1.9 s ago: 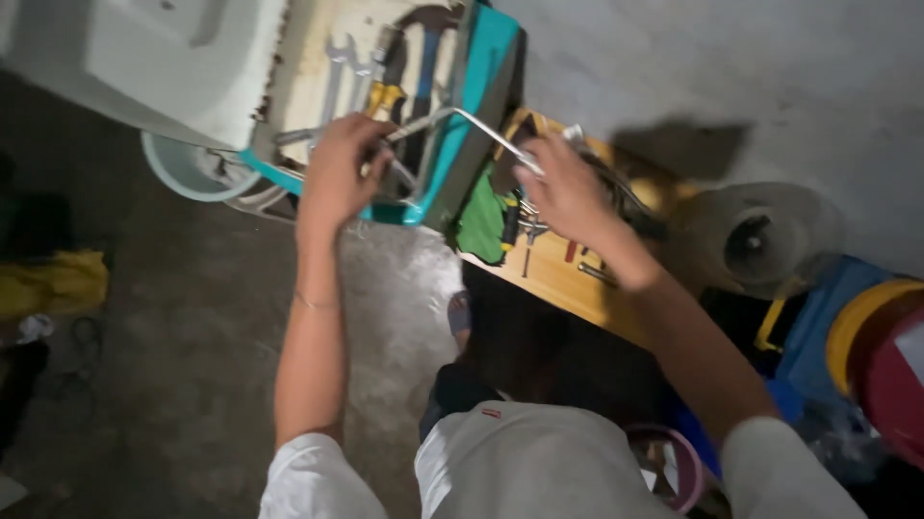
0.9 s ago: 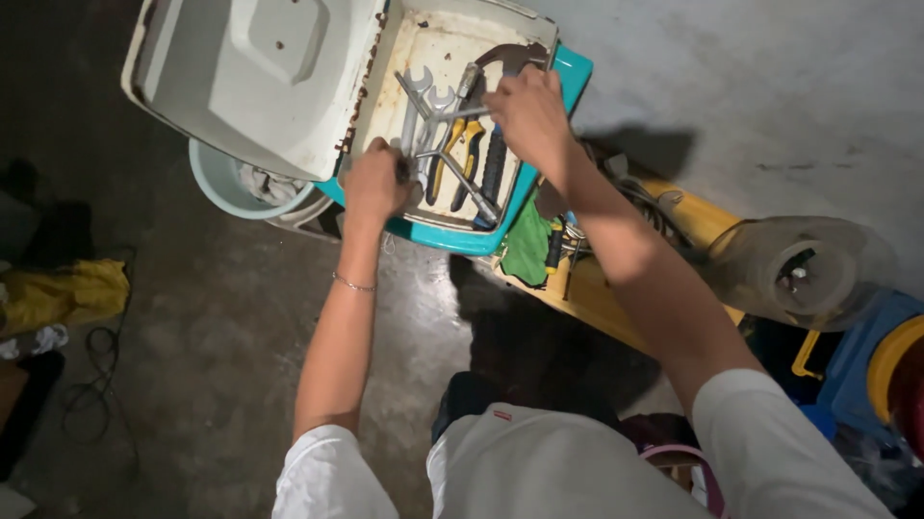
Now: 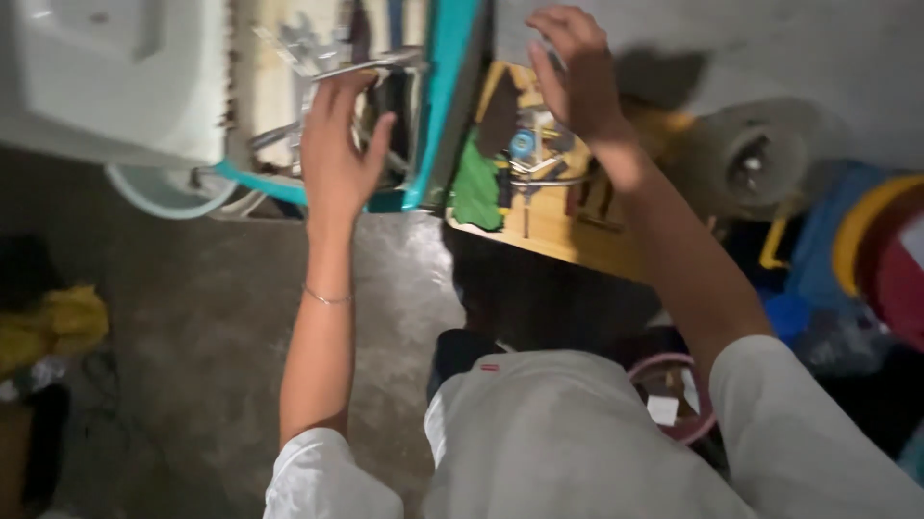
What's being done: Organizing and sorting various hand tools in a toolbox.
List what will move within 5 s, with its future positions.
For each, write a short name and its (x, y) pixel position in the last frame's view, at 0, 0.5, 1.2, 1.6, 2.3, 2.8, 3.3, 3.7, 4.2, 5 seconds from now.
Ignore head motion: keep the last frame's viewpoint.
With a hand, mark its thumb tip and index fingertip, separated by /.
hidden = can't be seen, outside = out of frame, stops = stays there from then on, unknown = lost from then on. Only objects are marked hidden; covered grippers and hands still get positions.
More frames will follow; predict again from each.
black and orange groove-joint pliers: (591, 162) (591, 162) (591, 162) (591, 162) (575, 155) (582, 154) (592, 167) (574, 144) (453, 36) outside
short metal socket tube: (595, 227) (595, 227) (566, 221) (582, 227) (591, 206) (594, 208) (601, 211) hidden hidden hidden
left hand: (391, 119)/(370, 85) (548, 154)/(547, 102) (555, 223)/(550, 213) (560, 228)/(552, 216) (574, 217)/(550, 186) (587, 189)/(549, 172) (560, 209)/(576, 210) (539, 214)/(571, 210) (393, 136)/(406, 128) (269, 133)/(245, 111)
right hand: (530, 56)/(528, 26) (632, 132)/(648, 99) (576, 235)/(575, 220) (595, 231)/(598, 225) (591, 218)/(599, 215) (593, 226)/(599, 214) (592, 211)/(597, 201) (597, 147)/(585, 132) (472, 38)/(464, 10) outside

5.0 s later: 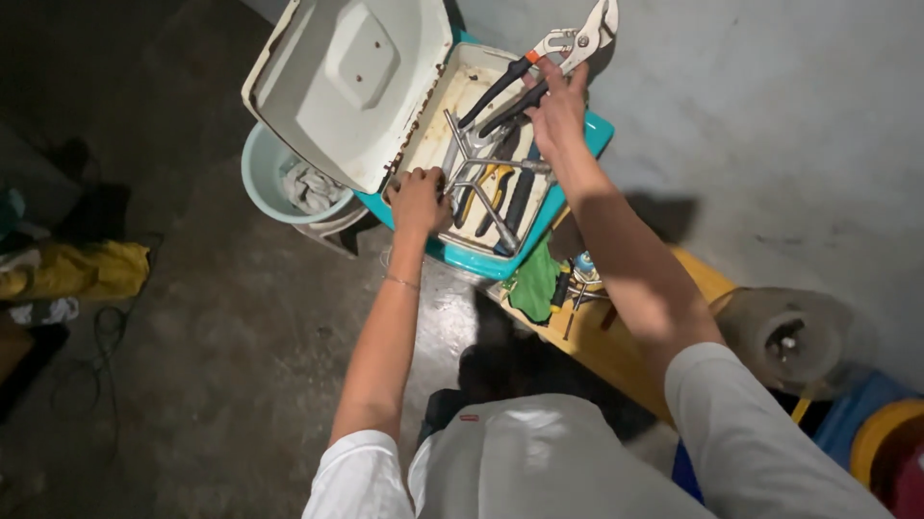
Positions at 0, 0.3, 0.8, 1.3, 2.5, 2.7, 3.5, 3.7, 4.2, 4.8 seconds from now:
black and orange groove-joint pliers: (549, 63) (508, 71) (477, 102) (473, 113) (464, 141) (465, 130) stops
left hand: (449, 198)/(440, 178) (446, 192)/(437, 177) (444, 192)/(429, 179) (442, 189)/(432, 168) (436, 193)/(433, 175) (439, 198)/(433, 170) (639, 225)/(649, 166) (651, 242)/(664, 189) (583, 283)/(577, 265) (569, 307)/(563, 286)
right hand: (550, 65)/(561, 50) (510, 64)/(524, 50) (474, 99)/(484, 87) (473, 108)/(477, 90) (475, 124)/(466, 110) (480, 129)/(472, 107) (678, 208)/(694, 175) (696, 236)/(715, 205) (637, 281)/(629, 269) (629, 280)/(618, 278)

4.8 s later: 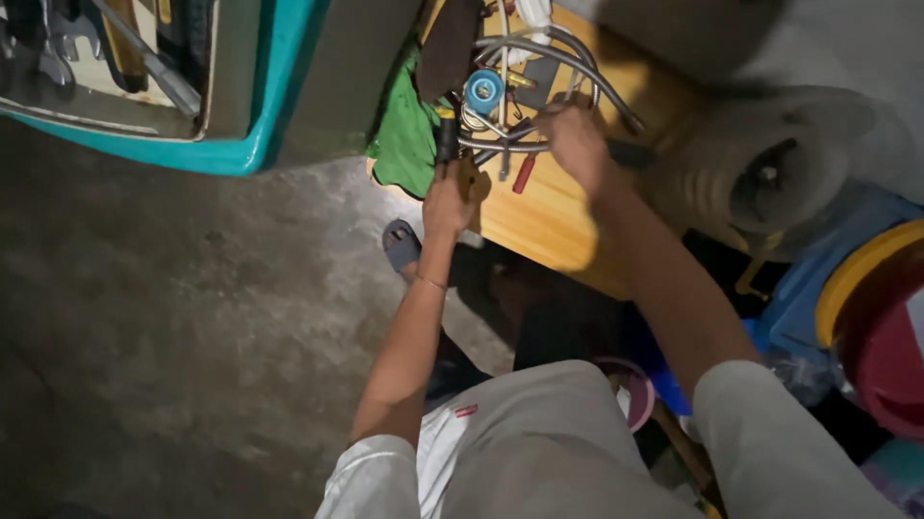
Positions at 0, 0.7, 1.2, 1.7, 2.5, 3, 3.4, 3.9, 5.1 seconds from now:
green cloth with black trim: (404, 133) (397, 120) (448, 89) (653, 73) (618, 142) stops
yellow utility knife: hidden hidden hidden hidden hidden (413, 114) (411, 112) (324, 47) (219, 139)
dark brown sandpaper sheet: (450, 46) (450, 46) (450, 46) (450, 46) (427, 77) (429, 68) (430, 105) stops
left hand: (476, 191)/(463, 162) (413, 161)/(371, 135) (432, 133)/(419, 110) (487, 177)/(487, 157) (406, 152)/(401, 120) (401, 133)/(389, 118) (393, 151)/(381, 138) (207, 136)/(151, 87) (209, 181)/(217, 160)
right hand: (551, 133)/(536, 131) (597, 139)/(588, 136) (517, 154)/(516, 101) (640, 101)/(620, 65) (447, 129)/(423, 110) (443, 141)/(438, 128) (432, 160)/(417, 136) (294, 64)/outside (379, 82)/(369, 75)

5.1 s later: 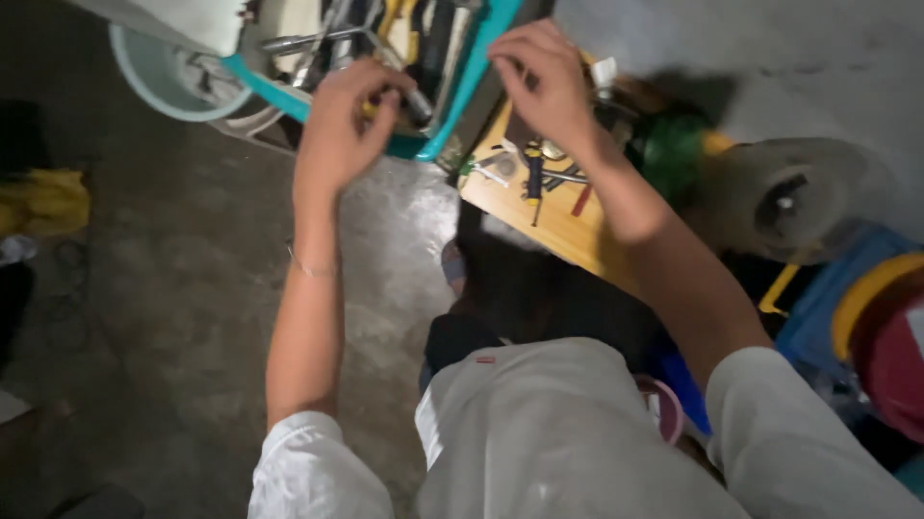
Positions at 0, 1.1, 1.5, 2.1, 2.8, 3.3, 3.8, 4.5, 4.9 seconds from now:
yellow utility knife: (370, 108) (368, 131) stops
small silver wrench: hidden hidden hidden (495, 195) (505, 193) (507, 187) (525, 135) (328, 56) (332, 64)
left hand: (396, 105)/(405, 92) (457, 212)/(456, 208) (452, 199)/(450, 195) (461, 189)/(466, 179) (471, 189)/(464, 177) (492, 193)/(490, 191) (512, 186)/(503, 157) (301, 90)/(287, 80) (315, 100)/(298, 83)
right hand: (497, 69)/(493, 63) (475, 198)/(477, 194) (482, 199)/(482, 192) (495, 206)/(500, 200) (505, 204)/(508, 202) (507, 196)/(508, 193) (525, 139)/(530, 129) (319, 45)/(330, 37) (338, 40)/(349, 35)

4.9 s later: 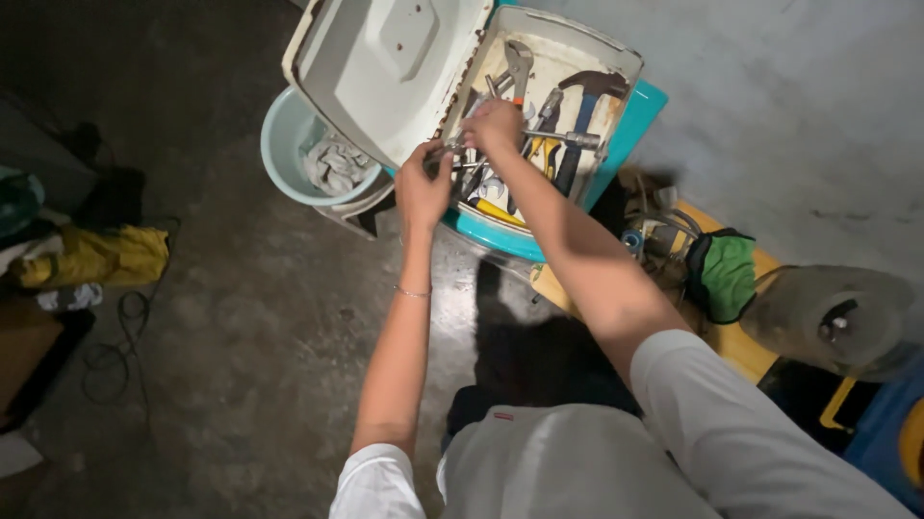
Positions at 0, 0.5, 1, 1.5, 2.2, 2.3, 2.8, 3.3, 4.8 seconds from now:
blue thread tape rolls: (632, 242) (632, 242) (632, 242) (632, 242) (603, 257) (605, 261) (618, 265) (619, 267) (599, 284)
left hand: (451, 154)/(438, 140) (461, 157)/(447, 144) (609, 186)/(600, 157) (658, 248)/(653, 224) (585, 296)/(576, 284) (586, 294)/(577, 281) (581, 284)/(594, 257) (586, 281)/(605, 250) (579, 278)/(588, 276)
right hand: (464, 118)/(474, 115) (478, 128)/(483, 119) (644, 188)/(654, 163) (702, 246)/(708, 230) (612, 273)/(606, 255) (613, 274)/(609, 262) (621, 278)/(643, 252) (614, 275)/(627, 250) (596, 299)/(609, 272)

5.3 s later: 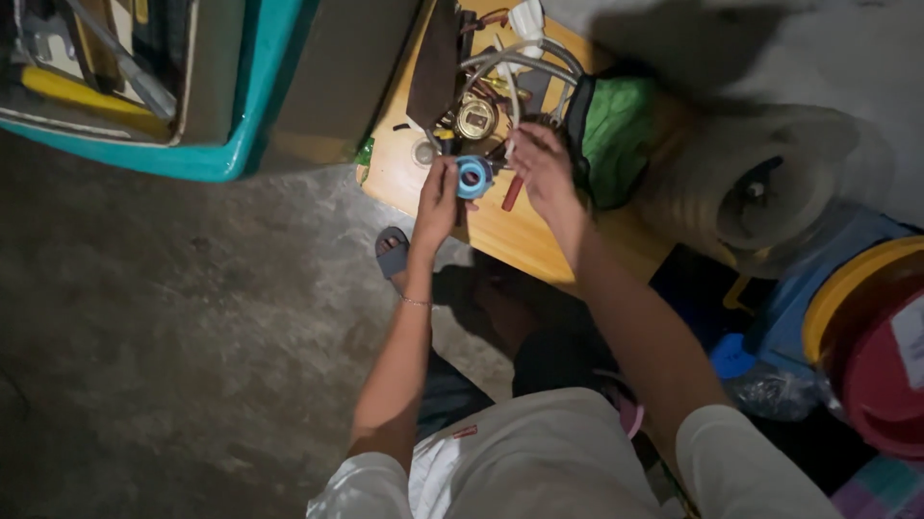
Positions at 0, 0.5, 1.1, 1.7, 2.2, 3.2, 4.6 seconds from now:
blue thread tape rolls: (471, 177) (464, 169) (466, 175) (282, 85) (156, 102) (140, 100) (140, 100)
left hand: (454, 165)/(463, 163) (456, 156)/(468, 142) (456, 174)/(458, 168) (304, 109)/(250, 47) (126, 76)/(105, 52) (274, 61)/outside (455, 174)/(443, 161)
right hand: (518, 138)/(516, 124) (481, 176)/(483, 153) (483, 175)/(478, 161) (347, 72)/(314, 12) (182, 92)/(176, 63) outside (482, 152)/(492, 104)

